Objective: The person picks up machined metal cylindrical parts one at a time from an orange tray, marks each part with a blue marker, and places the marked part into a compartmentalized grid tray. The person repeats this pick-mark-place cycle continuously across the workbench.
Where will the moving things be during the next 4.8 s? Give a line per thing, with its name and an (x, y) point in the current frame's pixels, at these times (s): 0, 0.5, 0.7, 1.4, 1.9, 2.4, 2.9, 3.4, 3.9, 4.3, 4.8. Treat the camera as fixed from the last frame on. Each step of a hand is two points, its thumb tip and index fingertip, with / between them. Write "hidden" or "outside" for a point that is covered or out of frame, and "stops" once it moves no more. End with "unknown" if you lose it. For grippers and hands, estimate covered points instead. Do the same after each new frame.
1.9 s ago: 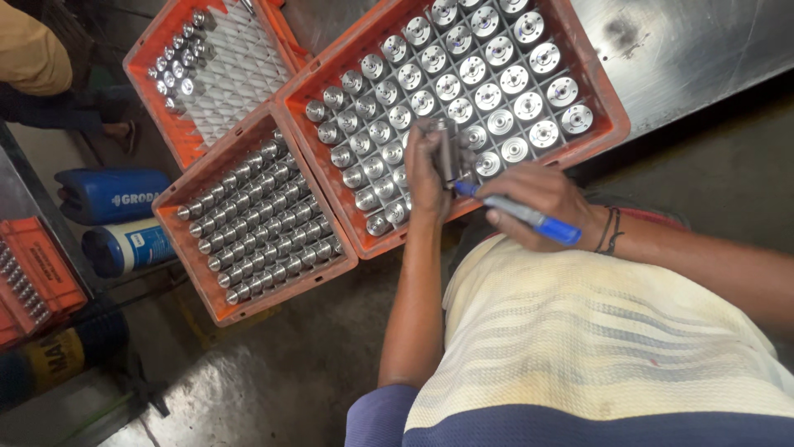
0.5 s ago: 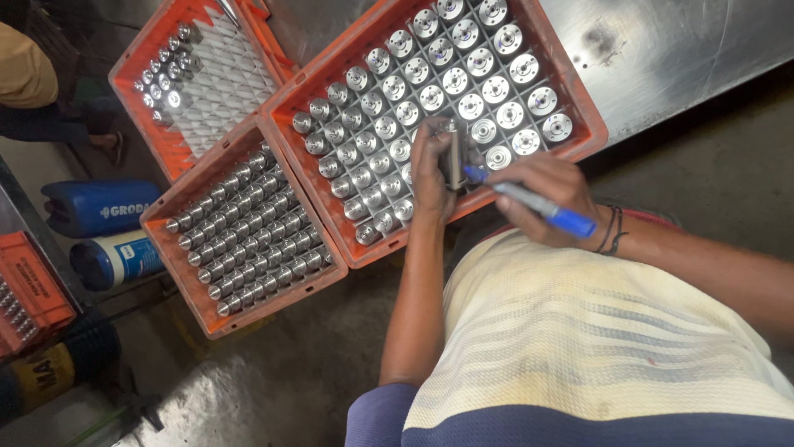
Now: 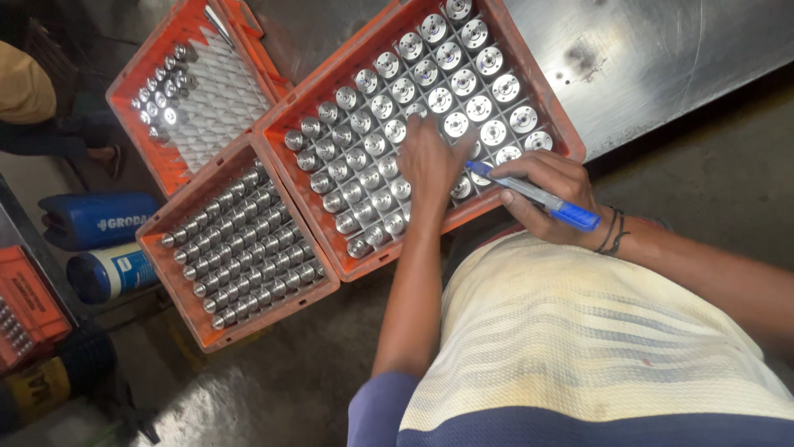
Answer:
blue marker: (533, 195) (531, 191) (546, 190) (583, 181) (560, 192) (511, 214) (540, 159) (538, 143) (522, 162) (521, 165) (522, 150)
metal cylinder: hidden (455, 152) (463, 156) (455, 136) (448, 120) (448, 120) (448, 120) (448, 120) hidden hidden hidden
metal cylinder: hidden hidden hidden (430, 134) (404, 127) (444, 156) (435, 116) hidden hidden hidden hidden
metal cylinder: (424, 72) (424, 72) (424, 72) (424, 72) (424, 72) (424, 72) (424, 72) (403, 91) (437, 128) (418, 108) (422, 104)
left hand: (473, 136)/(441, 128) (434, 125)/(458, 118) (437, 130)/(444, 120) (443, 129)/(419, 120) (391, 113)/(381, 98) (444, 125)/(444, 115) (452, 121)/(428, 98) (419, 101)/(392, 95) (420, 110)/(435, 90) (434, 100)/(425, 96) (426, 82)/(393, 69)
right hand: (504, 189)/(499, 173) (501, 187)/(493, 172) (515, 188)/(508, 172) (550, 182)/(541, 164) (527, 189)/(518, 176) (485, 213)/(479, 196) (511, 152)/(504, 133) (507, 143)/(498, 125) (493, 161)/(486, 146) (493, 160)/(488, 150) (495, 149)/(487, 130)

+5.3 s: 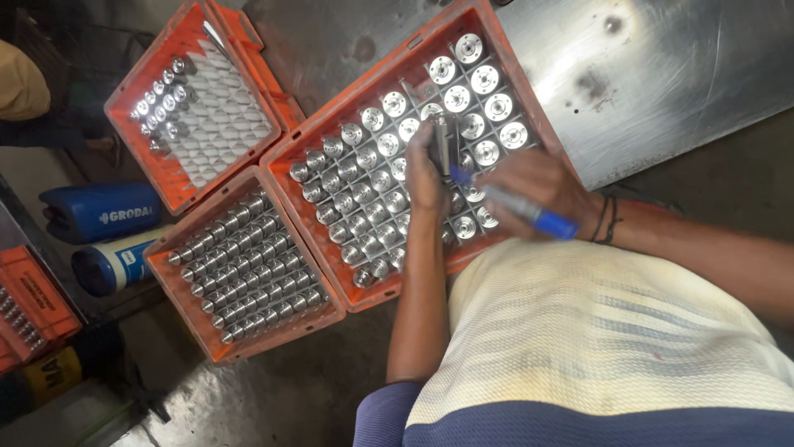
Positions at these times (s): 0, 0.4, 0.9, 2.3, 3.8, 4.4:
blue marker: (515, 204) (524, 198) (527, 187) (519, 191) (509, 197) (501, 206)
metal cylinder: (443, 147) (446, 153) (418, 86) stops
metal cylinder: (387, 144) (387, 144) hidden hidden (388, 141) (427, 171)
left hand: (422, 122)/(453, 118) (438, 128)/(443, 108) (412, 117)/(376, 102) (391, 130)/(356, 113) (395, 150)/(372, 138) (403, 148)/(431, 139)
right hand: (491, 198)/(481, 181) (496, 192)/(490, 182) (498, 184)/(490, 167) (490, 190)/(481, 175) (481, 198)/(472, 182) (475, 202)/(469, 190)

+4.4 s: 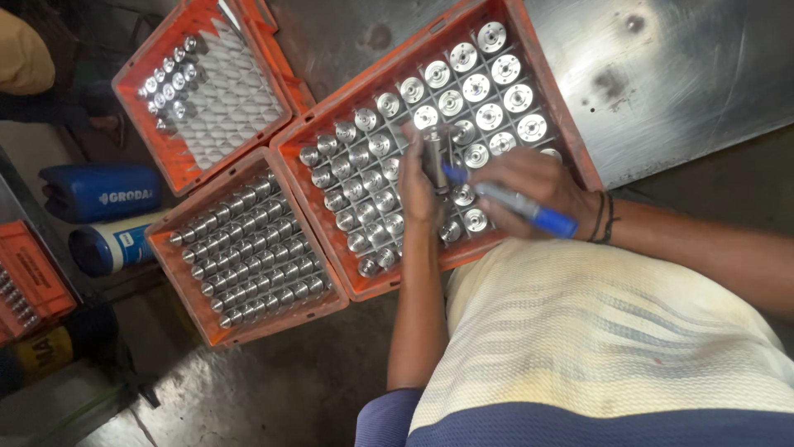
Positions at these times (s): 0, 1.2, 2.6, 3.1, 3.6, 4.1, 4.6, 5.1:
blue marker: (511, 201) (532, 188) (532, 187) (520, 207) (530, 190) (533, 190) (517, 203) (520, 200)
metal cylinder: (435, 164) hidden (402, 131) stops
metal cylinder: hidden hidden (417, 148) (445, 156) (430, 148) hidden hidden hidden
metal cylinder: hidden hidden hidden hidden hidden (390, 158) (438, 168) (413, 159)
left hand: (413, 139)/(442, 132) (404, 127)/(387, 113) (436, 150)/(412, 135) (414, 129)/(437, 122) (442, 155)/(417, 135) (398, 155)/(378, 136) (412, 143)/(435, 135) (429, 169)/(399, 138)
right hand: (485, 196)/(480, 184) (499, 186)/(492, 166) (500, 183)/(494, 166) (489, 205)/(480, 194) (500, 188)/(492, 170) (498, 190)/(491, 171) (485, 202)/(477, 186) (489, 200)/(484, 183)

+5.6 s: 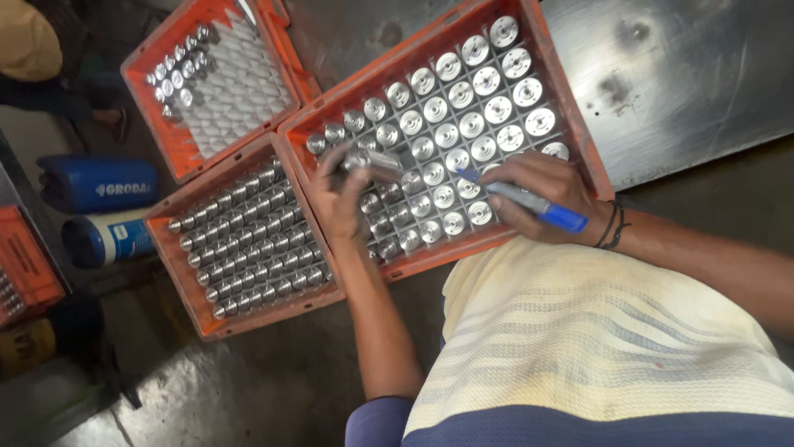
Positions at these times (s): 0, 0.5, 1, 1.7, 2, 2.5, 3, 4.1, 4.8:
blue marker: (522, 199) (511, 214) (499, 211) (496, 201) (471, 231) (477, 215) (481, 206) (468, 226) (482, 204)
metal cylinder: (375, 164) (436, 178) (399, 163) hidden hidden hidden hidden hidden hidden
metal cylinder: hidden hidden hidden (378, 174) (396, 180) (406, 182) (372, 167) hidden hidden
left hand: (367, 170)/(359, 144) (414, 153)/(430, 141) (414, 180)/(381, 150) (391, 177)/(365, 164) (364, 159)/(392, 152) (393, 166)/(397, 148) (388, 165)/(368, 150) (382, 157)/(392, 142) (354, 151)/(348, 116)
right hand: (489, 194)/(484, 183) (483, 211)/(475, 198) (471, 209)/(463, 196) (467, 201)/(459, 182) (446, 230)/(436, 217) (449, 217)/(442, 199) (454, 206)/(446, 191) (447, 230)/(435, 215) (454, 200)/(446, 183)

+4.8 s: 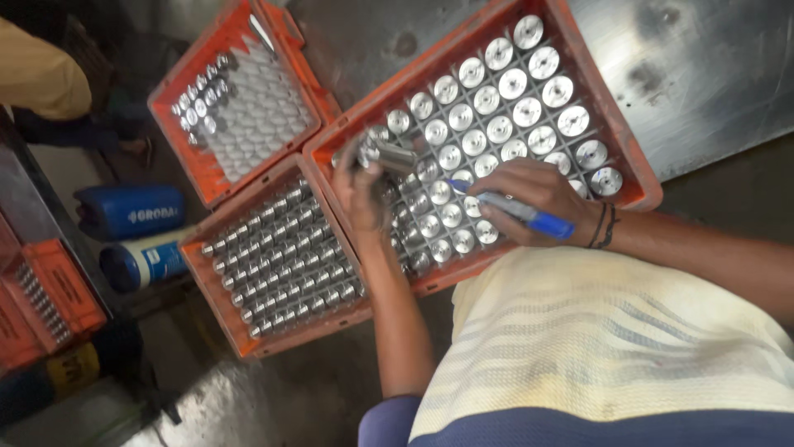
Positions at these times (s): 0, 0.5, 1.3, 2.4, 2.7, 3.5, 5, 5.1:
metal cylinder: (388, 155) (436, 177) hidden hidden hidden hidden hidden hidden
metal cylinder: (398, 120) (398, 120) (397, 120) (413, 167) (439, 174) (402, 120) stops
left hand: (376, 164)/(367, 130) (423, 156)/(425, 139) (415, 128)/(379, 116) (381, 148)/(409, 135) (422, 153)/(430, 141) (393, 144)/(366, 136) (374, 158)/(346, 146) (362, 152)/(338, 143)
right hand: (482, 207)/(473, 190) (484, 219)/(473, 207) (484, 203)/(476, 188) (478, 213)/(469, 200) (488, 220)/(477, 206) (488, 196)/(479, 180) (481, 203)/(472, 189) (485, 198)/(475, 183)

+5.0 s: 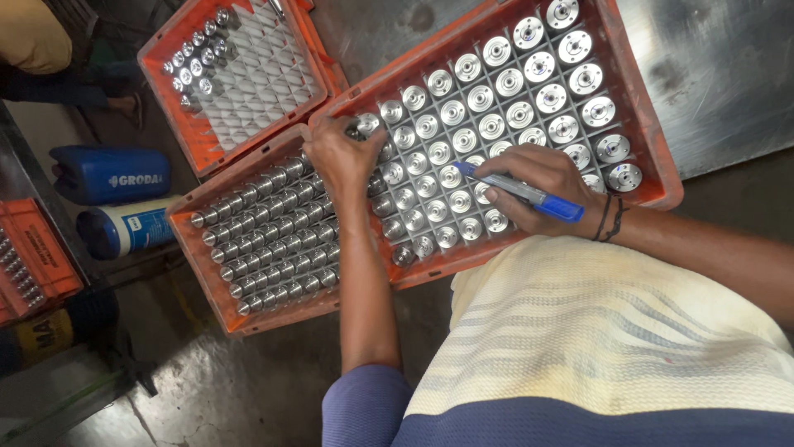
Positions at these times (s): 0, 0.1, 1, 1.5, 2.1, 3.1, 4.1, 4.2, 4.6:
blue marker: (519, 190) (526, 184) (507, 211) (511, 196) stops
metal cylinder: (366, 124) (357, 133) (405, 160) (368, 119) stops
metal cylinder: hidden hidden hidden (376, 147) (433, 166) (382, 145) stops
metal cylinder: hidden hidden hidden hidden hidden (375, 176) (390, 182) (389, 183) (393, 168)
left hand: (378, 136)/(349, 121) (367, 128)/(342, 116) (385, 141)/(396, 132) (386, 156)/(361, 150) (404, 145)/(432, 135) (375, 168)/(364, 156) (404, 191)/(373, 170) (403, 200)/(365, 177) (397, 199)/(357, 176)
right hand: (490, 190)/(482, 174) (494, 184)/(486, 168) (482, 211)/(470, 196) (485, 196)/(474, 183) (481, 202)/(474, 190) stops

